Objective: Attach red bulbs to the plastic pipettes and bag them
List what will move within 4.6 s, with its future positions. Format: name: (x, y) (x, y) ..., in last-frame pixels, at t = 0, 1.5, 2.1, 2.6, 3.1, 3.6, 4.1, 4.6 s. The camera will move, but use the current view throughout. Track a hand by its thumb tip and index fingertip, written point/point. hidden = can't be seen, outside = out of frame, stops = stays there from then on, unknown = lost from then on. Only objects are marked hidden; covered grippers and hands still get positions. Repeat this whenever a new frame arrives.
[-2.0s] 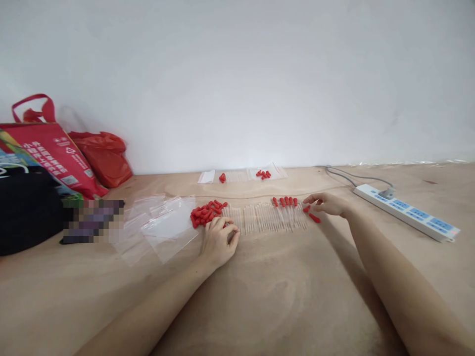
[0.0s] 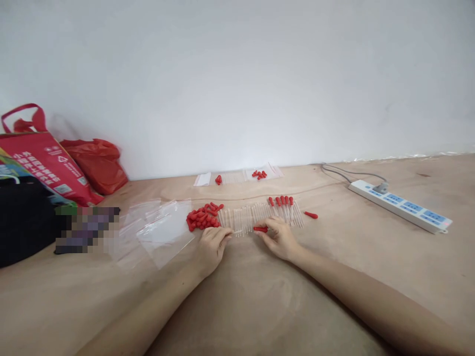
red rubber bulb: (260, 229) (253, 243) (252, 244) (264, 212) (276, 193) (270, 200) stops
clear pipette tube: (237, 232) (240, 244) (239, 246) (247, 225) (265, 219) (277, 215) stops
left hand: (229, 236)/(232, 236) (235, 244)/(242, 244) (238, 247)/(245, 245) (233, 238)/(236, 223) (233, 236)/(233, 238) (225, 233)/(225, 235) (232, 215)/(228, 218) (234, 211)/(230, 217)
right hand: (257, 232)/(254, 229) (250, 248)/(245, 247) (247, 248)/(245, 248) (257, 217)/(255, 210) (274, 197)/(272, 193) (302, 200)/(305, 202) (304, 214)/(305, 214) (305, 208)/(302, 208)

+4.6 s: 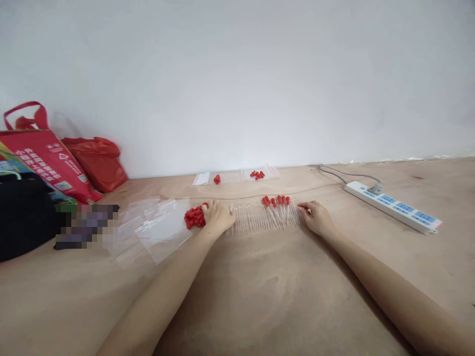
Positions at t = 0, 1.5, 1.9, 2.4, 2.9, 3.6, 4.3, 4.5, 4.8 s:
red rubber bulb: (308, 211) (244, 233) (244, 236) (243, 239) (270, 192) hidden hidden hidden hidden
clear pipette tube: hidden (235, 235) (236, 239) (234, 242) (258, 203) hidden hidden hidden hidden
left hand: (232, 210)/(227, 215) (231, 238)/(237, 237) (232, 239)/(237, 240) (233, 240)/(239, 242) (224, 229)/(227, 223) (228, 232)/(228, 234) (223, 215)/(221, 216) (215, 210)/(211, 210) (222, 205)/(218, 207)
right hand: (301, 207)/(298, 208) (244, 237)/(238, 236) (244, 242)/(240, 241) (240, 243)/(240, 243) (271, 190)/(267, 188) (269, 197)/(271, 193) (291, 208)/(298, 217) stops

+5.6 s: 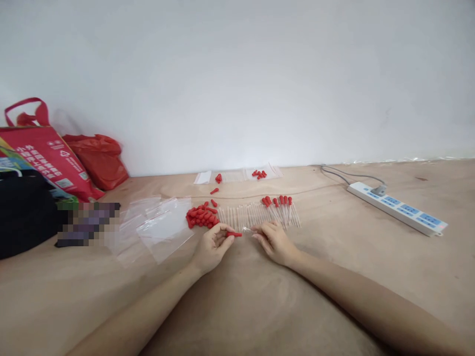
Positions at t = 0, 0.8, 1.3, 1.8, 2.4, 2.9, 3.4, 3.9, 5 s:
red rubber bulb: (234, 234) (234, 236) (236, 243) (235, 249) (257, 204) (296, 201) (300, 202) stops
clear pipette tube: (252, 230) (252, 236) (251, 242) (252, 248) (271, 210) (303, 214) hidden hidden (309, 217)
red rubber bulb: (215, 191) (215, 191) (215, 191) (215, 191) (215, 191) (215, 191) (215, 191) (190, 193) (234, 239)
left hand: (234, 237)/(233, 233) (237, 242)/(239, 234) (239, 245)/(242, 245) (242, 249)/(244, 251) (232, 235)/(233, 224) (229, 235)/(232, 234) (208, 210)/(208, 211) (195, 195)/(193, 191) (237, 240)/(240, 239)
right hand: (256, 234)/(253, 233) (253, 241)/(250, 240) (253, 244)/(246, 244) (252, 247)/(249, 251) (271, 212)/(268, 214) (299, 209)/(300, 209) (297, 212)/(300, 217) (293, 209)/(298, 215) (255, 242)/(255, 243)

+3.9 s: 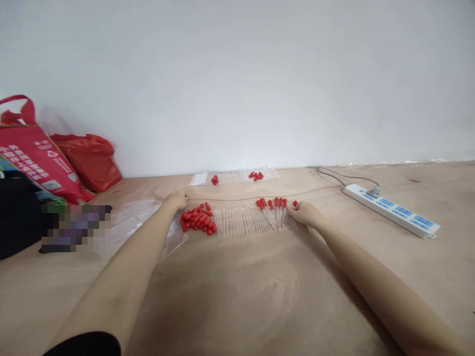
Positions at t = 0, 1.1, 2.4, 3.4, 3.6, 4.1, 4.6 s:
red rubber bulb: (186, 196) (228, 244) (232, 255) (292, 201) (290, 203) stops
clear pipette tube: hidden (245, 243) (247, 252) (303, 212) hidden hidden hidden
left hand: (190, 198)/(188, 194) (233, 244)/(236, 243) (239, 255)/(240, 258) (228, 245)/(231, 240) (228, 244)/(231, 242) (223, 238)/(220, 241) (208, 204)/(204, 207)
right hand: (290, 211)/(294, 217) (251, 246)/(251, 248) (250, 251)/(248, 255) (295, 206)/(300, 212) (297, 210)/(300, 215) (295, 214)/(297, 217) (291, 210)/(294, 213)

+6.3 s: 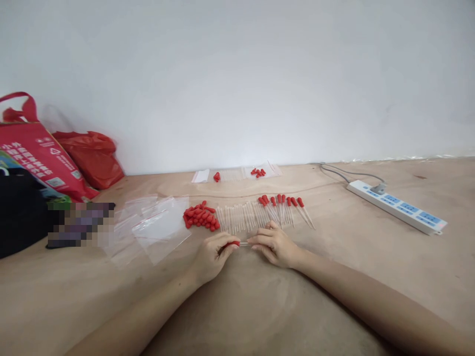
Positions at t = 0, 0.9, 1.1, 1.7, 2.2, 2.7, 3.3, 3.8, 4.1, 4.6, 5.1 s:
red rubber bulb: (234, 243) (234, 243) (260, 199) (290, 200) stops
clear pipette tube: (249, 243) (250, 242) (273, 208) (297, 214) hidden hidden (297, 216) stops
red rubber bulb: hidden hidden hidden hidden hidden (202, 220) (239, 247) (234, 237) (232, 238) (235, 249) (235, 251)
clear pipette tube: hidden hidden hidden hidden hidden hidden (255, 232) (252, 237) (250, 239) (251, 246) (252, 249)
left hand: (236, 244)/(241, 245) (239, 245)/(242, 241) (231, 238)/(233, 226) (232, 241)/(235, 241) (228, 235)/(229, 236) (210, 216)/(206, 217) (238, 252)/(243, 243) (235, 240)/(237, 240) (236, 239)/(239, 239) (240, 248)/(243, 252) (241, 252)/(242, 255)
right hand: (254, 247)/(247, 245) (250, 243)/(249, 244) (275, 211)/(273, 215) (294, 207)/(295, 207) (287, 211)/(291, 217) (285, 203)/(286, 207) (260, 238)/(254, 237) (261, 241)/(254, 240) (257, 245)/(252, 244) (261, 244)/(253, 246) (257, 248)/(254, 252)

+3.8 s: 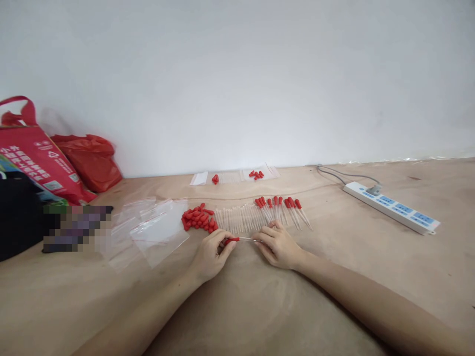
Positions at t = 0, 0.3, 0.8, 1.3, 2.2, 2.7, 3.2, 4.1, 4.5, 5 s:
red rubber bulb: (232, 239) (231, 240) (233, 251) (234, 253) (284, 196) (284, 200) hidden hidden hidden hidden
clear pipette tube: (250, 239) (248, 241) (249, 247) (250, 250) (292, 208) hidden hidden hidden hidden hidden
red rubber bulb: hidden hidden hidden hidden hidden hidden hidden (232, 229) (237, 249) (231, 237)
clear pipette tube: hidden hidden hidden hidden hidden hidden hidden (264, 223) (252, 232) (250, 233)
left hand: (234, 242)/(235, 242) (234, 241)/(238, 241) (238, 250)/(241, 254) (239, 254)/(241, 257) (231, 246)/(236, 235) (232, 246)/(235, 245) (231, 246)/(235, 244) (224, 233)/(225, 232) (235, 252)/(238, 244) (231, 239)/(232, 239)
right hand: (259, 243)/(253, 242) (255, 247)/(250, 246) (259, 246)/(251, 248) (255, 250)/(253, 253) (287, 203)/(287, 203) (287, 210)/(288, 214) (286, 213)/(289, 219) (265, 223)/(265, 226) (260, 237)/(257, 237) (262, 239)/(248, 233)

